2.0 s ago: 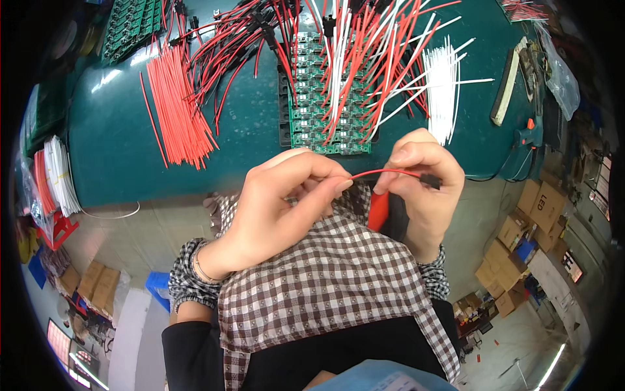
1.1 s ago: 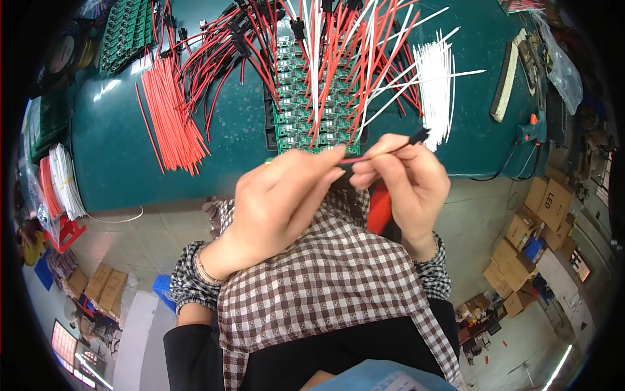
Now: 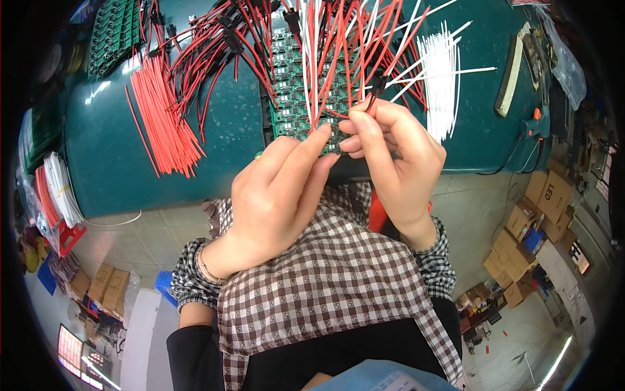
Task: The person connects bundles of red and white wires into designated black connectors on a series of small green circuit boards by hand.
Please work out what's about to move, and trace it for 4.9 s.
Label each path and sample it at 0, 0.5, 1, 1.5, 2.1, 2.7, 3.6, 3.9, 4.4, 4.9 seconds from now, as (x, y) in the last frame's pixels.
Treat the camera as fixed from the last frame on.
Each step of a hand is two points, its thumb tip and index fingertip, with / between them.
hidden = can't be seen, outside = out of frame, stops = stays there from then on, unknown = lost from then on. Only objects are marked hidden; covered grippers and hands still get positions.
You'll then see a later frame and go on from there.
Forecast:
red and black wire with black connector: (359, 113) (358, 106) (343, 81) (353, 81) (353, 73) (335, 74) hidden hidden hidden hidden
red and black wire with black connector: hidden hidden hidden hidden hidden hidden hidden hidden (196, 24) (179, 25)
left hand: (325, 163)/(326, 129) (321, 162)/(324, 131) (323, 162)/(325, 131) (322, 162)/(324, 132) (323, 161)/(324, 130) (320, 154)/(323, 125) (324, 157)/(327, 125) (307, 158)/(312, 130) (191, 26)/(187, 15) (175, 23)/(173, 23)
right hand: (362, 115)/(357, 107) (358, 107)/(356, 96) (343, 92)/(342, 89) (356, 91)/(356, 84) (357, 85)/(359, 79) (339, 84)/(346, 84) (449, 104)/(459, 91) (417, 25)/(423, 18) outside (497, 44)/(485, 34)

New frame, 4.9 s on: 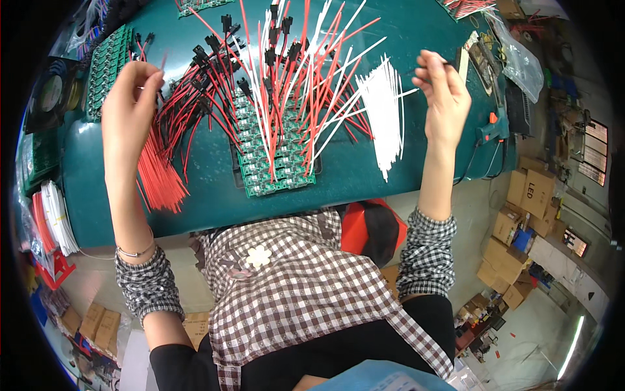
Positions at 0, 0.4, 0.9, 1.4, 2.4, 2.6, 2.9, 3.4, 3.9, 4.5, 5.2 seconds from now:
red and black wire with black connector: (159, 78) (121, 103) (185, 164) (189, 169) (199, 180) (218, 196) (261, 195) (237, 198) (220, 180) (214, 167) (224, 164)
red and black wire with black connector: (439, 62) (410, 159) (342, 160) (335, 159) (304, 109) stops
red and black wire with black connector: hidden hidden hidden hidden hidden hidden hidden hidden hidden (419, 50) (446, 88)
left hand: (156, 77)/(154, 75) (119, 108)/(120, 90) (177, 167)/(175, 157) unknown
right hand: (435, 60)/(424, 54) (407, 158)/(407, 145) (327, 163)/(323, 153) (321, 163)/(320, 153) (293, 154)/(305, 138) (274, 216)/(275, 174) (304, 193)/(295, 176) (442, 102)/(441, 80) (336, 44)/(341, 46) (428, 39)/(423, 31) (454, 78)/(449, 71)

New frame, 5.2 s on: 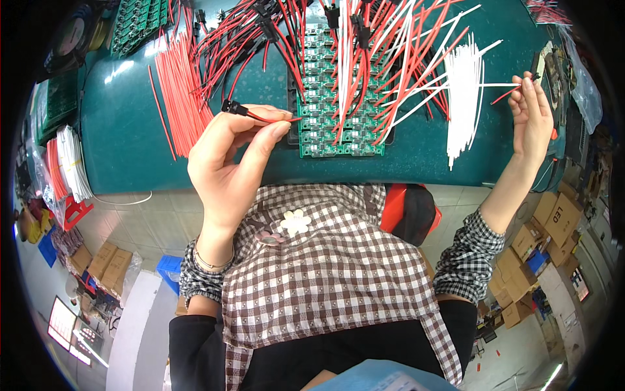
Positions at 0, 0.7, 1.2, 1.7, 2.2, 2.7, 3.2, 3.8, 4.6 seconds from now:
red and black wire with black connector: (261, 117) (264, 129) (265, 135) (245, 140) (278, 90) (320, 68) stops
red and black wire with black connector: (516, 89) (516, 106) (517, 114) (518, 123) (518, 134) (462, 168) (435, 180) (415, 161) (410, 148)
left hand: (277, 127)/(266, 126) (280, 134)/(278, 119) (282, 136)/(279, 120) (259, 139)/(253, 127) (284, 116)/(273, 113) (347, 165)/(335, 141) (372, 193)/(379, 182) (351, 186)/(353, 175) (329, 169)/(336, 152)
right hand: (526, 82)/(522, 73) (528, 103)/(525, 94) unknown

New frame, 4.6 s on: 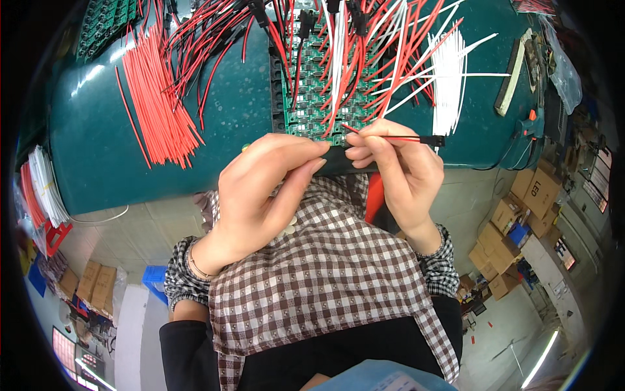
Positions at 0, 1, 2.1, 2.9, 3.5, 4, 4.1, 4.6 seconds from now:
red and black wire with black connector: (393, 137) (387, 130) (354, 72) stops
red and black wire with black connector: hidden hidden hidden outside (156, 152) (244, 204) (249, 193) (231, 137)
red and black wire with black connector: hidden hidden hidden (439, 42) (434, 168) (343, 165) (344, 159) (368, 150)
right hand: (371, 139)/(360, 129) (364, 136)/(364, 129) (419, 59)/(422, 58) (434, 34)/(437, 37) (429, 164)/(414, 150) (319, 178)/(311, 185) (312, 185)/(309, 188) (335, 147)/(340, 143)

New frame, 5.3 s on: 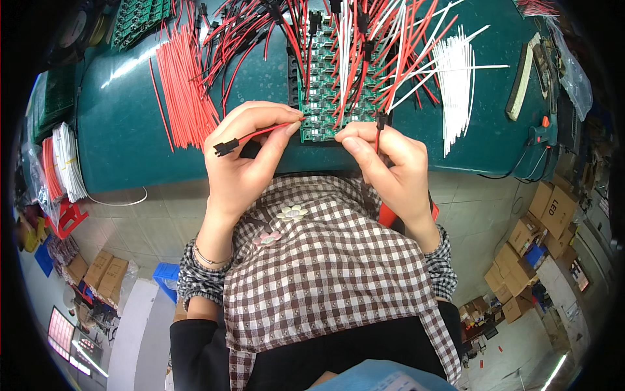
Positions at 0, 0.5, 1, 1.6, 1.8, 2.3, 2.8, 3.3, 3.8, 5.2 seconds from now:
red and black wire with black connector: (258, 132) (256, 120) (292, 89) (300, 79) (308, 85) (294, 69) (309, 72) stops
red and black wire with black connector: (377, 147) (376, 147) (356, 138) (401, 125) (397, 128) (401, 122) (398, 145) (392, 135) (394, 141) (396, 140)
left hand: (291, 126)/(291, 114) (286, 122)/(290, 111) (284, 109)/(278, 107) (296, 105)/(278, 95) (305, 98)/(292, 95) (307, 98)/(290, 105) (338, 172)/(335, 161) (336, 165)/(336, 156) (338, 180)/(346, 162) (324, 144)/(328, 128)
right hand: (348, 144)/(350, 137) (346, 143)/(351, 140) (329, 133)/(323, 128) (398, 120)/(369, 113) (398, 119)/(370, 113) (397, 117)/(374, 108) (383, 148)/(366, 134) (377, 150)/(363, 144) (387, 155)/(371, 152) (375, 137)/(377, 125)

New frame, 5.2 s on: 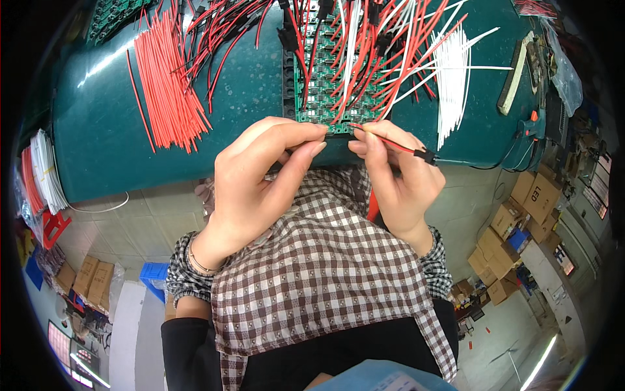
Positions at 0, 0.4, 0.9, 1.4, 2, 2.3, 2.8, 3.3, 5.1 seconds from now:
red and black wire with black connector: (393, 143) (385, 127) (355, 88) stops
red and black wire with black connector: hidden hidden hidden hidden (248, 146) (263, 145) (233, 152) (235, 148) (231, 107)
left hand: (314, 146)/(318, 129) (309, 148)/(315, 129) (280, 132)/(280, 116) (236, 1)/(221, 2) (250, 182)/(236, 170) (283, 191)/(293, 148) (263, 162)/(264, 144) (226, 144)/(234, 145) (253, 122)/(242, 123)
right hand: (368, 137)/(372, 124) (357, 136)/(363, 126) (356, 117)/(357, 105) (373, 144)/(384, 131) (287, 188)/(276, 167) (310, 183)/(301, 202) (284, 164)/(284, 158) (289, 183)/(290, 173) (309, 142)/(314, 131)

